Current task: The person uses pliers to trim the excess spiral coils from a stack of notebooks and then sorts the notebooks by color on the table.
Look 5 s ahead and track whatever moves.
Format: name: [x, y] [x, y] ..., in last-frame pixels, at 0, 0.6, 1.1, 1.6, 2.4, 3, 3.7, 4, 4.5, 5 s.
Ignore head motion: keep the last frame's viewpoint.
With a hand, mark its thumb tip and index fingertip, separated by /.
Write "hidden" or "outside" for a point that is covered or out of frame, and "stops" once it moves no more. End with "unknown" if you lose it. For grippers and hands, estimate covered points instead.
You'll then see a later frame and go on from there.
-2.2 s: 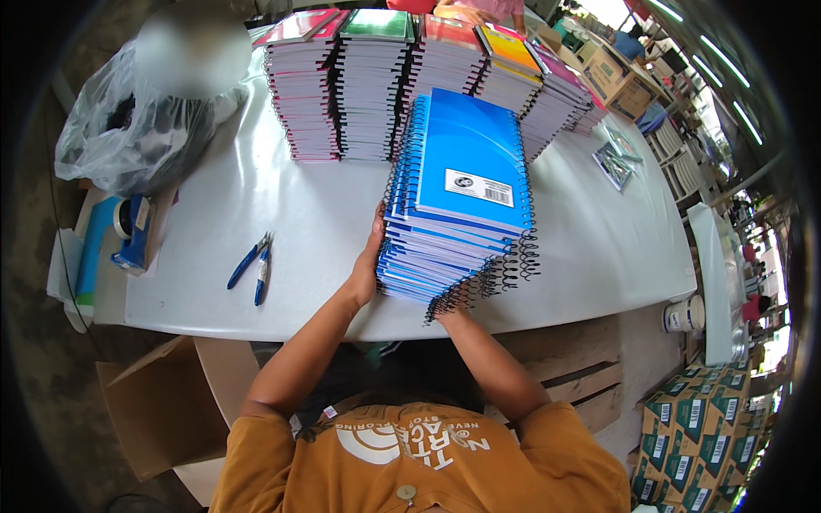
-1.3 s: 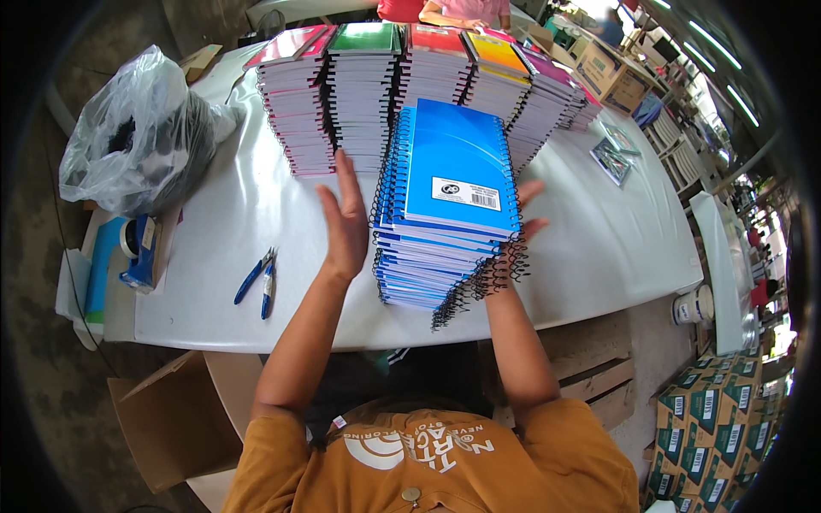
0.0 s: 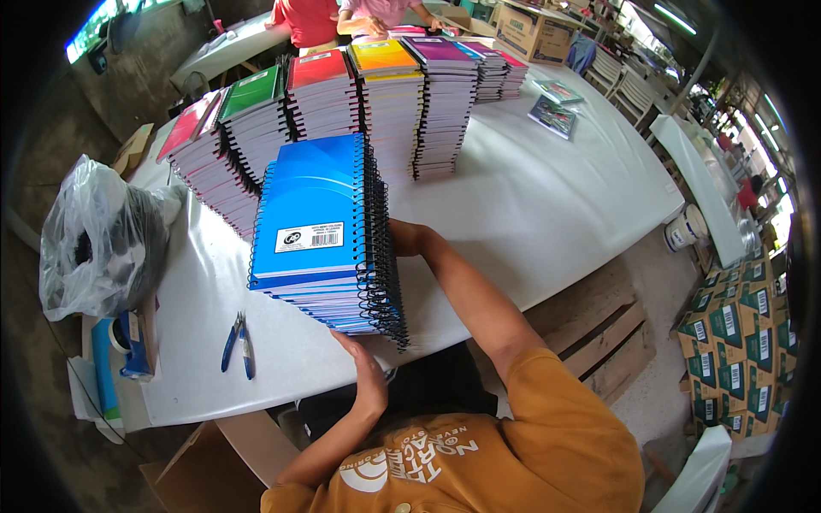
stack of blue spiral notebooks: [327, 237] [388, 219] [368, 232] stops
blue-handled cutting pliers: [239, 341] [239, 341] [239, 341] [276, 354] [365, 345] [357, 340] [359, 350] [355, 348] [355, 347] [350, 340]
left hand: [345, 341]/[330, 321] [330, 280]/[355, 262] [263, 295]/[240, 277] [276, 342]/[292, 338] [355, 330]/[389, 335] [348, 323]/[382, 329] [350, 331]/[386, 339] [346, 334]/[386, 338] [344, 332]/[385, 334] [338, 322]/[377, 327]
right hand: [357, 233]/[341, 230] [437, 254]/[416, 246] [488, 269]/[502, 228] [310, 314]/[305, 301] [352, 293]/[347, 289] [348, 298]/[343, 294] [351, 296]/[349, 300] [347, 298]/[344, 299] [344, 292]/[342, 292] [343, 286]/[339, 290]

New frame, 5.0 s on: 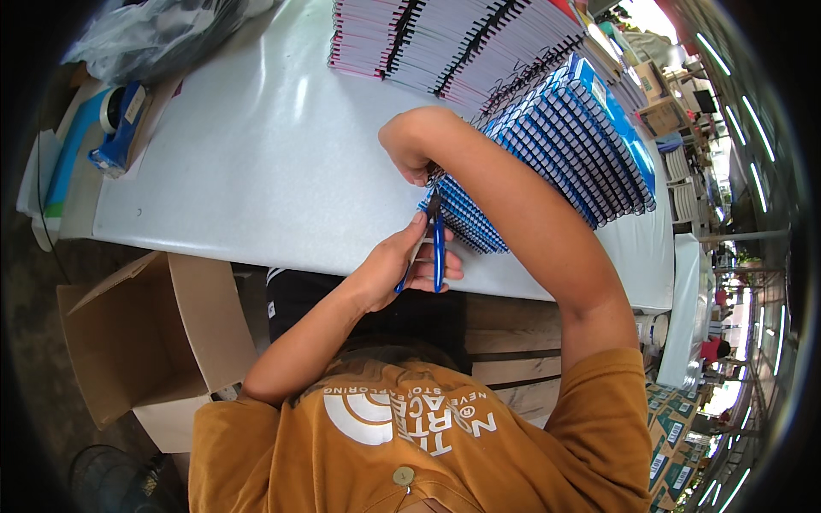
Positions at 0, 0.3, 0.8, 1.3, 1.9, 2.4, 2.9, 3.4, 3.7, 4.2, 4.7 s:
blue-handled cutting pliers: [430, 236] [430, 231] [438, 234] [447, 224] [449, 217] [456, 220] [468, 218] [478, 213] [480, 203] [485, 207] [502, 194]
bunch of black coil offcuts: hidden hidden hidden hidden [453, 145] [460, 138] [463, 132] [479, 122] [478, 120] [481, 114] [498, 107]
left hand: [416, 210]/[445, 238] [413, 211]/[449, 240] [420, 208]/[451, 237] [425, 194]/[460, 222] [424, 196]/[468, 222] [433, 194]/[472, 225] [443, 190]/[482, 219] [452, 181]/[488, 212] [437, 174]/[489, 209] [448, 179]/[498, 211] [457, 163]/[507, 201]
right hand: [432, 178]/[423, 179] [432, 174]/[423, 171] [442, 172]/[432, 166] [441, 169]/[430, 167] [450, 158]/[445, 148] [459, 151]/[446, 146] [460, 142]/[450, 130] [479, 138]/[469, 123] [473, 135]/[463, 124] [481, 127]/[473, 107] [484, 121]/[477, 103]

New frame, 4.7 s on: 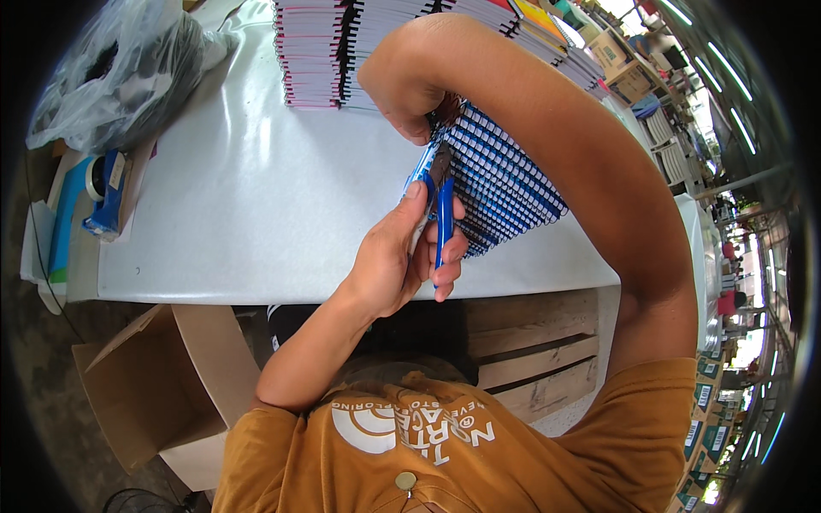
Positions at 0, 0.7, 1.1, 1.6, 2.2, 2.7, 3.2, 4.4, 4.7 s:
blue-handled cutting pliers: [437, 205] [435, 205] [445, 204] [447, 203] [451, 211] [458, 201] [459, 193] [474, 190] [479, 180]
bunch of black coil offcuts: [440, 115] [442, 122] [441, 119] [440, 122] [442, 122] [458, 107] [447, 116] [435, 113] [424, 110]
left hand: [404, 181]/[460, 207] [398, 183]/[455, 211] [416, 172]/[475, 197] [409, 177]/[466, 206] [419, 174]/[474, 202] [425, 169]/[487, 197] [424, 161]/[484, 186] [421, 158]/[489, 195] [422, 147]/[495, 182]
right hand: [427, 133]/[421, 116] [425, 136]/[414, 121] [425, 132]/[414, 118] [436, 123]/[422, 120] [434, 124]/[423, 121] [453, 100]/[453, 92] [434, 107]/[430, 96] [422, 103]/[420, 93] [405, 99]/[407, 85]

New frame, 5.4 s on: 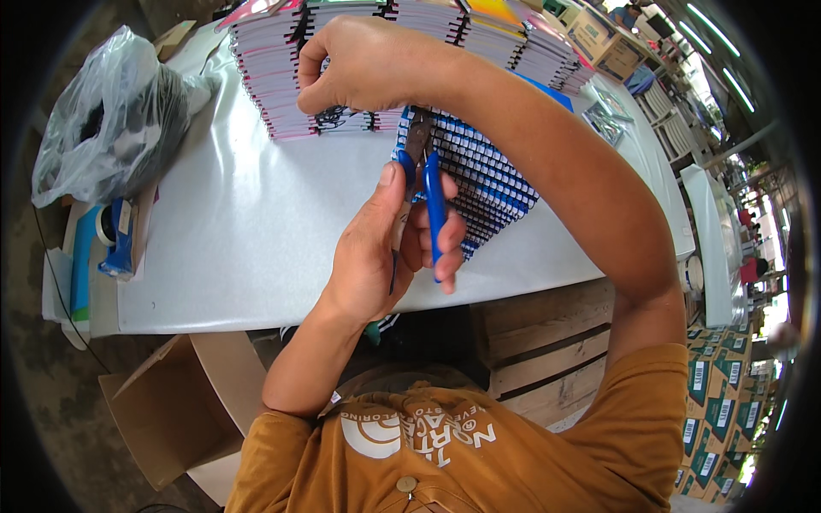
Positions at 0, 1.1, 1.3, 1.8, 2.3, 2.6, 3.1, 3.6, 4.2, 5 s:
stack of blue spiral notebooks: [478, 167] [478, 167] [478, 167] [478, 167] [477, 148] [475, 141] [471, 146] [469, 145] [476, 146] [476, 146]
blue-handled cutting pliers: [419, 186] [266, 243] [266, 243] [275, 233] [340, 187] [422, 173] [416, 181] [426, 191] [403, 183] [391, 174]
bunch of black coil offcuts: [333, 117] [297, 268] [176, 153] hidden hidden hidden hidden hidden hidden hidden
left hand: [369, 164]/[452, 183] [274, 259]/[283, 241] [135, 172]/[163, 132] [284, 243]/[250, 225] [331, 216]/[392, 207] [378, 176]/[477, 188] [385, 181]/[445, 205] [402, 199]/[439, 207] [354, 185]/[444, 207] [389, 192]/[407, 193]
right hand: [311, 105]/[324, 92] [310, 294]/[302, 235] [321, 271]/[321, 208] [310, 265]/[302, 234] [464, 116]/[473, 93] [460, 103]/[464, 98] [462, 97]/[469, 97] [448, 129]/[465, 94] [467, 141]/[467, 100] [465, 158]/[459, 91]

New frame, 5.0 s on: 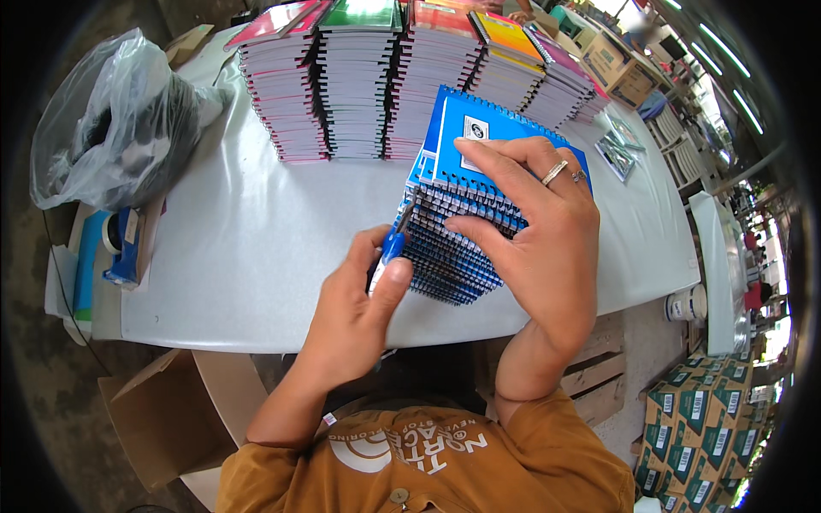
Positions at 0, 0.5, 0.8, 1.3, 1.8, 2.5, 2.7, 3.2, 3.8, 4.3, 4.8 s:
stack of blue spiral notebooks: [485, 192] [481, 192] [481, 192] [480, 194] [477, 194] [475, 195] [478, 194] [475, 194] [474, 196] [472, 199] [468, 199]
blue-handled cutting pliers: [393, 244] [395, 260] [383, 250] [389, 253] [384, 257] [374, 271] [384, 280] [385, 280] [384, 286] [375, 294] [376, 297]
left hand: [392, 253]/[410, 243] [372, 252]/[415, 259] [393, 264]/[388, 255] [396, 273]/[390, 253] [395, 274]/[390, 255] [358, 258]/[405, 275] [360, 258]/[420, 281] [373, 271]/[407, 272] [368, 277]/[403, 277] [358, 276]/[409, 287] [369, 285]/[394, 284]
right hand: [471, 214]/[470, 145] [470, 223]/[462, 142] [465, 222]/[460, 138] [467, 236]/[454, 136] [470, 237]/[452, 137] [471, 238]/[453, 138] [473, 238]/[454, 137] stops

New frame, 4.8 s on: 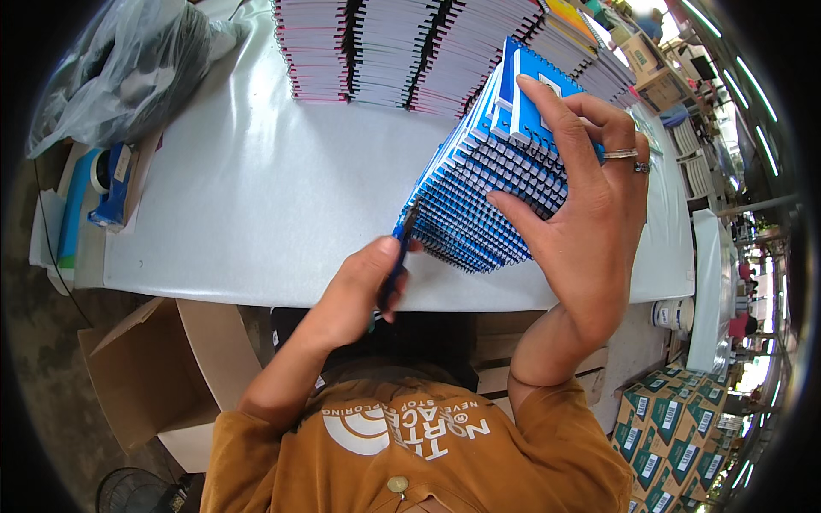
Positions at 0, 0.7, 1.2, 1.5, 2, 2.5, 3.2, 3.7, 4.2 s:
stack of blue spiral notebooks: [518, 160] [516, 160] [522, 165] [522, 165] [522, 165] [522, 165] [535, 166] [535, 171] [536, 172]
blue-handled cutting pliers: [400, 253] [400, 258] [402, 259] [393, 260] [398, 263] [394, 258] [389, 240] [390, 267] [393, 275]
left hand: [389, 238]/[411, 241] [378, 233]/[428, 253] [387, 249]/[419, 254] [378, 242]/[428, 256] [376, 242]/[426, 256] [375, 239]/[412, 248] [390, 247]/[391, 242] [368, 240]/[417, 261] [374, 249]/[416, 264]
right hand: [522, 199]/[529, 91] [525, 196]/[533, 88] [517, 200]/[546, 114] outside outside [602, 493]/outside [487, 266]/[538, 226] [458, 261]/[477, 228] [456, 260]/[475, 230]

